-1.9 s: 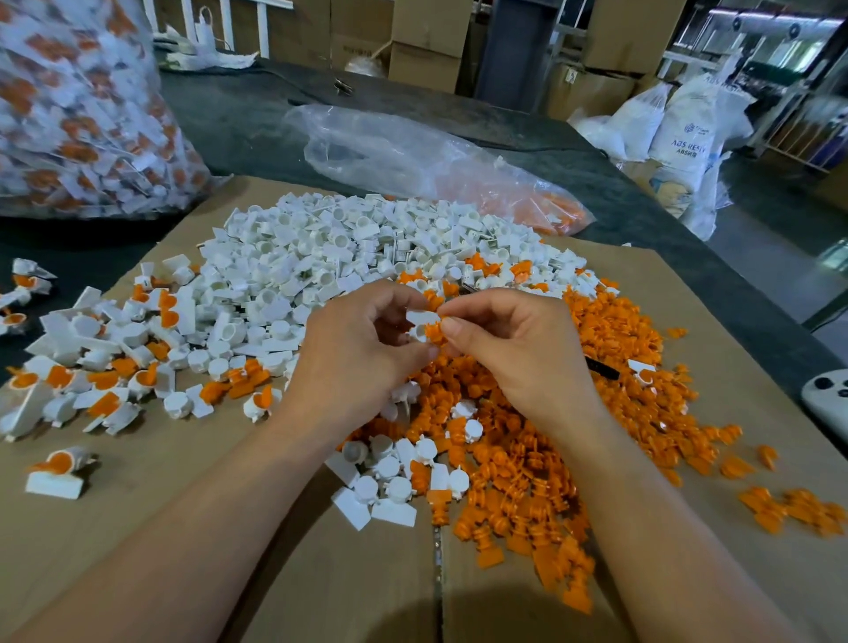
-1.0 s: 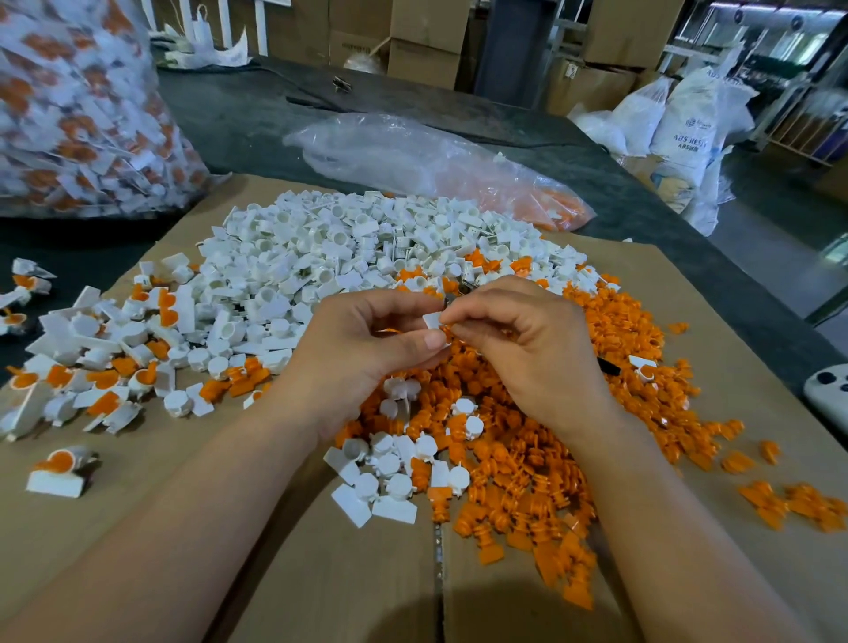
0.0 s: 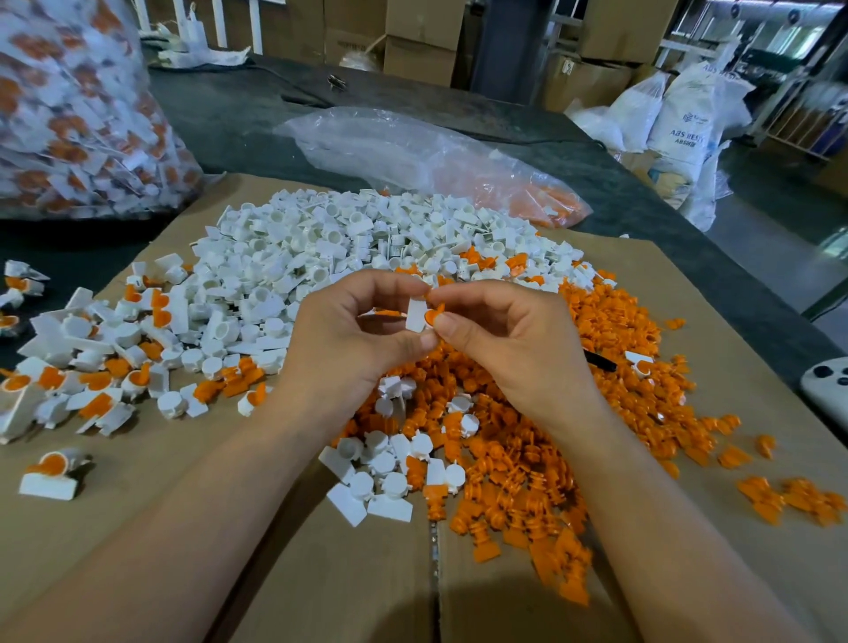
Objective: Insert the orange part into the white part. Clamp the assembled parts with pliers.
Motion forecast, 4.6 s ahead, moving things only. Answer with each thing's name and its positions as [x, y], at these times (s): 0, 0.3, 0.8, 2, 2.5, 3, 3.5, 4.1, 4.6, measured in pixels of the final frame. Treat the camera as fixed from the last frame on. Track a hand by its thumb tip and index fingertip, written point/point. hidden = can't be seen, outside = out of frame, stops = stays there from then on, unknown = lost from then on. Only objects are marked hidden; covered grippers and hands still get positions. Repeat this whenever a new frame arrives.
pliers with cloth-wrapped handle: [599, 361] [599, 361] [599, 361] [599, 361] [599, 361] [599, 361] [599, 361] [599, 361] [497, 335]
left hand: [442, 341]/[434, 293] [430, 326]/[432, 279] [429, 326]/[426, 311] [429, 329]/[430, 315] [423, 334]/[429, 320] [423, 336]/[427, 330] [416, 328]/[414, 312] stops
right hand: [428, 320]/[425, 288] [436, 314]/[431, 264] [429, 325]/[425, 288] [422, 336]/[431, 285] [420, 335]/[420, 296] [417, 340]/[416, 300] [437, 323]/[433, 287] [490, 347]/[518, 303] [472, 376]/[508, 303]

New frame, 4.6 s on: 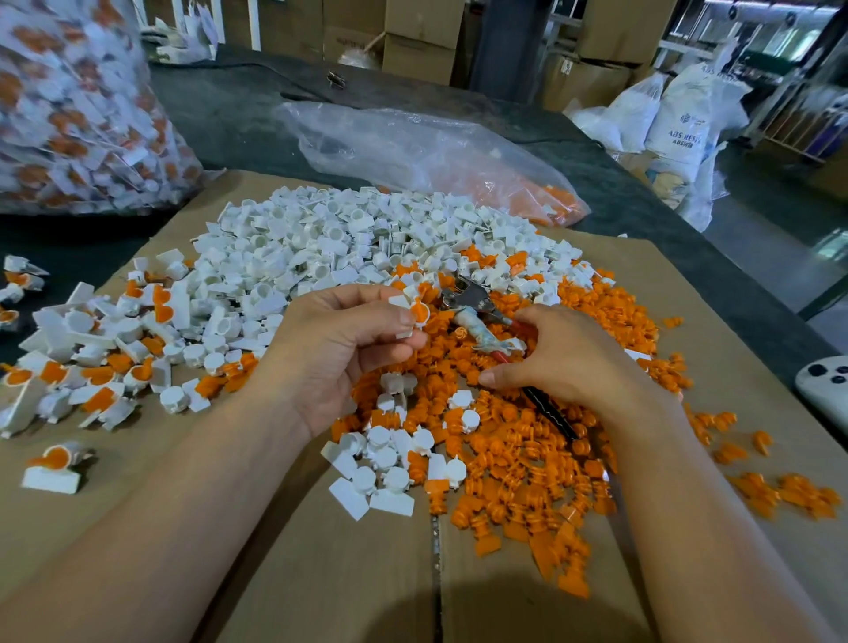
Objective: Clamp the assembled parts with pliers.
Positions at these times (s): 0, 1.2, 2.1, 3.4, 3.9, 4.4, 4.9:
pliers with cloth-wrapped handle: [497, 333] [519, 277] [464, 311] [451, 318] [447, 319] [505, 296] [495, 316]
white plastic part: [407, 310] [383, 266] [371, 258] [362, 265] [361, 264] [397, 299] [409, 303]
orange plastic part: [420, 312] [399, 266] [390, 258] [381, 264] [379, 265] [410, 298] [422, 301]
left hand: [417, 325]/[409, 306] [400, 279]/[396, 265] [391, 272]/[385, 258] [384, 274]/[376, 265] [391, 272]/[381, 264] [392, 295]/[404, 277] [406, 301]/[416, 284]
right hand: [471, 373]/[507, 301] [490, 289]/[503, 278] [449, 329]/[451, 307] [443, 347]/[445, 332] [433, 344]/[443, 330] [478, 312]/[516, 303] [464, 336]/[509, 305]

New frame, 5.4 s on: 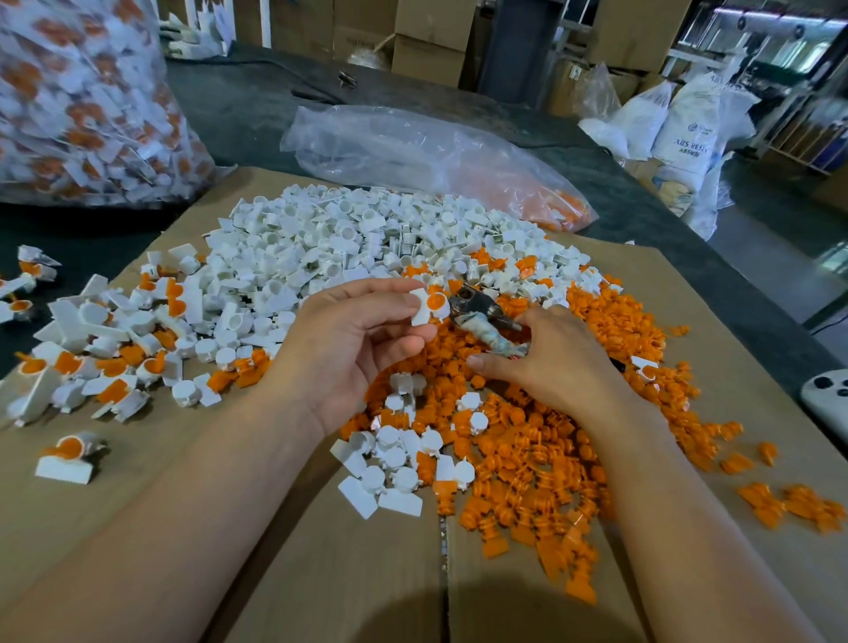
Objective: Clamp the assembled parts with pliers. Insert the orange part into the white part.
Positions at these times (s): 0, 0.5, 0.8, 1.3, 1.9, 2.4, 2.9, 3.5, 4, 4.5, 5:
pliers with cloth-wrapped handle: [498, 331] [606, 363] stops
white plastic part: [424, 305] [425, 307] [440, 326] [441, 329] [324, 237] [229, 259] [137, 280] stops
orange plastic part: [436, 301] [434, 303] [442, 312] [442, 313] [319, 223] [229, 246] [142, 268] stops
white plastic part: hidden hidden hidden hidden hidden hidden hidden [359, 309] [365, 311] [368, 318] [366, 289]
left hand: [420, 304]/[427, 290] [416, 304]/[418, 301] [426, 316]/[428, 315] [429, 316]/[430, 315] [321, 243]/[320, 242] unknown
right hand: [460, 355]/[507, 315] [467, 319]/[483, 275] [434, 341]/[436, 279] [430, 343]/[435, 281] [441, 331]/[445, 292] [446, 325]/[446, 294] [506, 294]/[505, 272] [486, 408]/[515, 310] [487, 392]/[518, 309] [490, 328]/[515, 281] [450, 334]/[447, 336]

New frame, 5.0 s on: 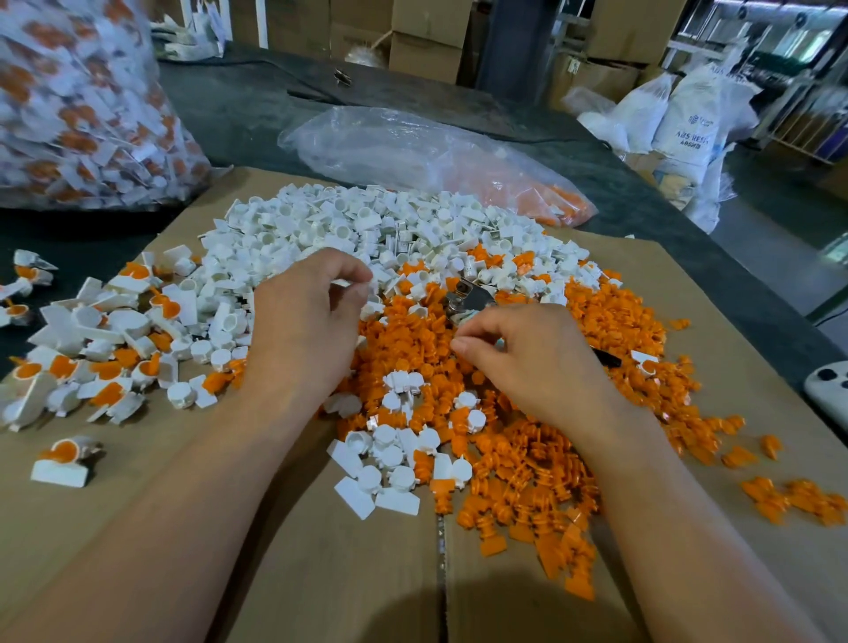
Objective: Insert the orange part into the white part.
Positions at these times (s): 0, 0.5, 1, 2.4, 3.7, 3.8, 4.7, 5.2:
white plastic part: [362, 288] [372, 290] [380, 295] [421, 312] stops
orange plastic part: hidden hidden [464, 342] [440, 316] [433, 324] stops
left hand: [365, 275]/[376, 279] [381, 292]/[382, 266] [397, 305]/[388, 274] [429, 327]/[429, 318] [424, 331]/[426, 322] [429, 329]/[427, 323] [435, 336]/[428, 327] [432, 339]/[426, 331]
right hand: [447, 332]/[444, 334] [433, 354]/[439, 356] [448, 331]/[459, 340] [430, 324]/[430, 304] [430, 330]/[429, 285] [430, 333]/[427, 290] [426, 335]/[438, 271] [426, 339]/[424, 289]

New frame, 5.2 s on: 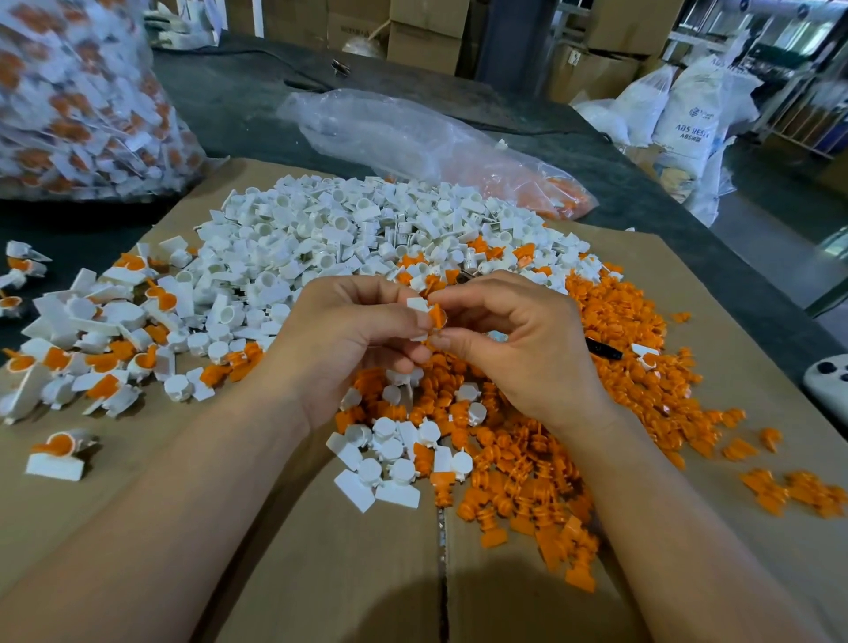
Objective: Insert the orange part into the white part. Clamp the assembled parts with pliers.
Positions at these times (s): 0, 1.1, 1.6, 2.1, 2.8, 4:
pliers with cloth-wrapped handle: [603, 350] [603, 350] [603, 350] [603, 350] [499, 318] [457, 298]
white plastic part: [419, 306] [420, 305] [419, 308] [408, 297] [403, 293] [371, 247]
orange plastic part: [437, 317] [439, 316] [437, 320] [423, 302] [418, 295] [390, 243]
left hand: [434, 330]/[428, 322] [436, 330]/[430, 322] [429, 326]/[429, 322] [418, 311]/[411, 301] [416, 302]/[407, 297] [387, 252]/[381, 250]
right hand: [428, 330]/[426, 279] [430, 324]/[433, 270] [429, 325]/[426, 280] [490, 345]/[518, 295] [505, 343]/[520, 316] [452, 324]/[457, 272]

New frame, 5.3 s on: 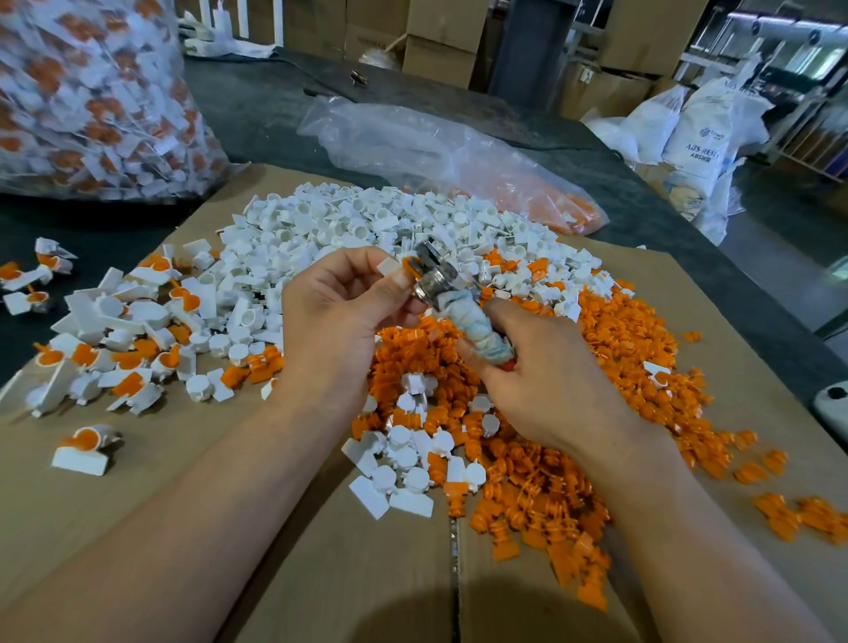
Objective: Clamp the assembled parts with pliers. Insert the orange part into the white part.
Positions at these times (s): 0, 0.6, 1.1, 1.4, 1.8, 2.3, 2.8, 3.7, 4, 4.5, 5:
pliers with cloth-wrapped handle: [474, 323] [469, 328] [511, 302] [522, 308] [511, 322] [503, 331] [503, 331] [505, 332] [506, 332] [504, 334] [482, 304]
white plastic part: [391, 268] [385, 269] [395, 272] [420, 302] [426, 304] [425, 302] [238, 237] [150, 315] stops
orange plastic part: [409, 266] [403, 271] [412, 274] [432, 299] [439, 303] [438, 299] [234, 229] [140, 304] stops
white plastic part: hidden hidden hidden hidden hidden hidden hidden [360, 305] [358, 314] [420, 314] [422, 311]
left hand: [405, 273]/[404, 273] [403, 274]/[401, 272] [406, 281]/[400, 278] [414, 292]/[424, 282] [422, 299]/[433, 286] [417, 298]/[422, 289] [236, 240]/[266, 250] [354, 300]/[364, 281] [337, 304]/[350, 297] [411, 299]/[417, 304] [422, 318]/[422, 301]
right hand: [453, 350]/[469, 342] [453, 354]/[464, 344] [483, 321]/[516, 315] [493, 327]/[536, 315] [482, 341]/[527, 310] [472, 352]/[519, 324] [469, 352]/[517, 315] [471, 358]/[517, 310] [476, 356]/[516, 305] [473, 356]/[513, 303] [436, 350]/[431, 329]

